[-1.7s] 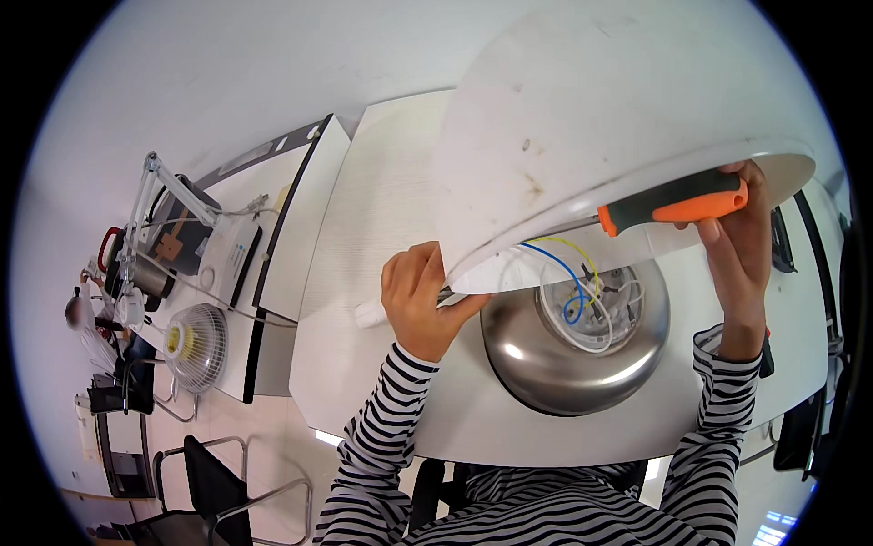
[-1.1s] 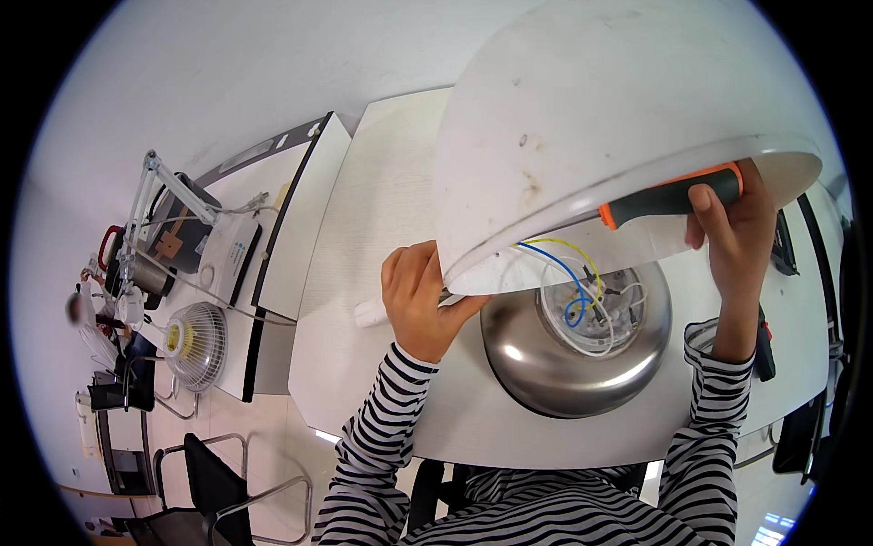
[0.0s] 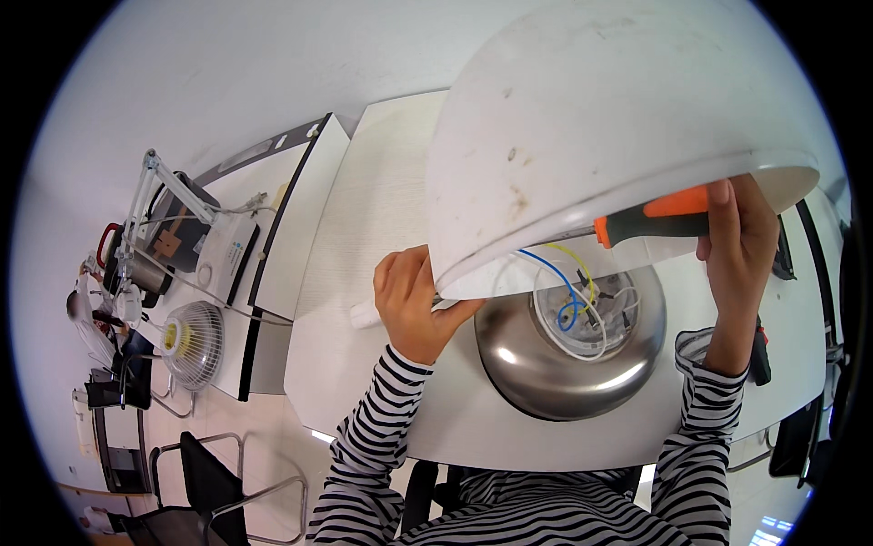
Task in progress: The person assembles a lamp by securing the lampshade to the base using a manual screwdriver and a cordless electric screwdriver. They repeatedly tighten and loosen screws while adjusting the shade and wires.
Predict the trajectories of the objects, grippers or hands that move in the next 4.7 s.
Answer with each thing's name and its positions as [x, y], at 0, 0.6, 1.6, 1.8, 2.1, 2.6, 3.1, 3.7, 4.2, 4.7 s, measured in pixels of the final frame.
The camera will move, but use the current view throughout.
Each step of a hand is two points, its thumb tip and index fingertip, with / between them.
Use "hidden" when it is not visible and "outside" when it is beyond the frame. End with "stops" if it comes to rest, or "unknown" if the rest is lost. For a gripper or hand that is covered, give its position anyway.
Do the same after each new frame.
orange and dark green manual screwdriver: [637, 222] [635, 242] [632, 234] [636, 238] [674, 238] [679, 247] [696, 248] [635, 244] [618, 250] [620, 240]
right hand: [710, 177]/[695, 173] [712, 217]/[712, 155] [692, 235]/[694, 182] [696, 217]/[695, 190] [704, 207]/[700, 190] [696, 218]/[694, 204] [713, 238]/[701, 196] [695, 225]/[702, 222] [666, 240]/[655, 213] [627, 236]/[613, 201]

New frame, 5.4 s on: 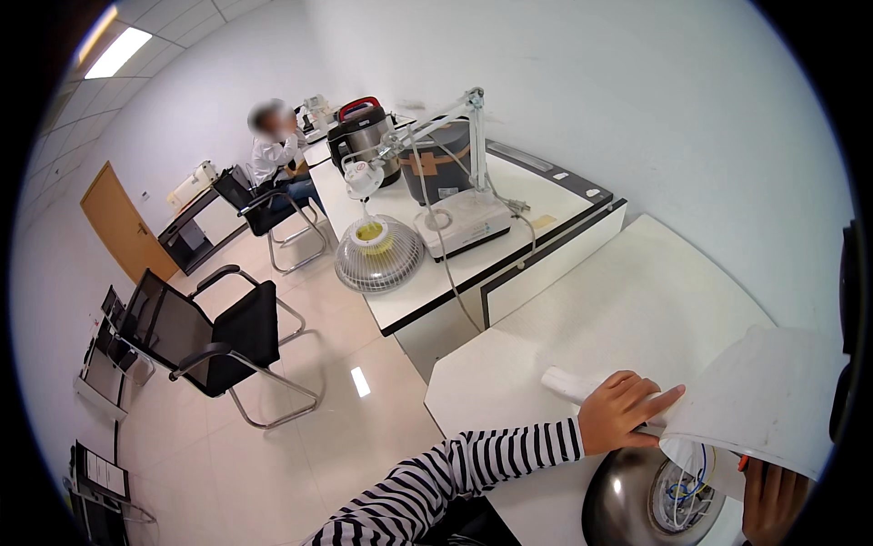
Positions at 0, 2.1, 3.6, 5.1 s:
white dome lampshade with handle: [757, 399] hidden [742, 377] [770, 389]
orange and dark green manual screwdriver: [743, 463] hidden outside outside
black cordless electric screwdriver: hidden hidden outside [723, 510]
left hand: [655, 444]/[678, 380] outside outside [622, 404]/[626, 368]
right hand: [756, 462]/[761, 442] outside unknown

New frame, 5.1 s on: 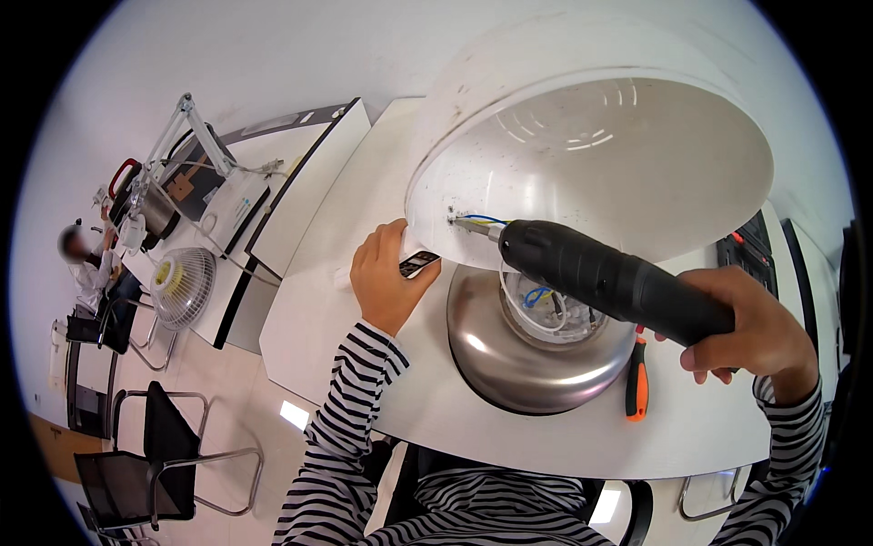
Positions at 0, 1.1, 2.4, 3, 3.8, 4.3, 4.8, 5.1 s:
white dome lampshade with handle: [589, 143] [592, 146] [589, 146] [591, 146] [610, 161] [598, 155] stops
black cordless electric screwdriver: [607, 278] [614, 263] [612, 269] [619, 260] [638, 234] [619, 260] [615, 264] [612, 263]
left hand: [435, 259]/[407, 223] [435, 259]/[406, 225] [434, 260]/[405, 227] [436, 261]/[409, 227] [455, 259]/[424, 217] [439, 263]/[411, 225] stops
right hand: [696, 370]/[671, 328] [712, 341]/[687, 292] [705, 356]/[678, 285] [707, 339]/[679, 276] [705, 315]/[682, 262] [696, 336]/[667, 289] [692, 341]/[663, 294] [695, 341]/[668, 297]

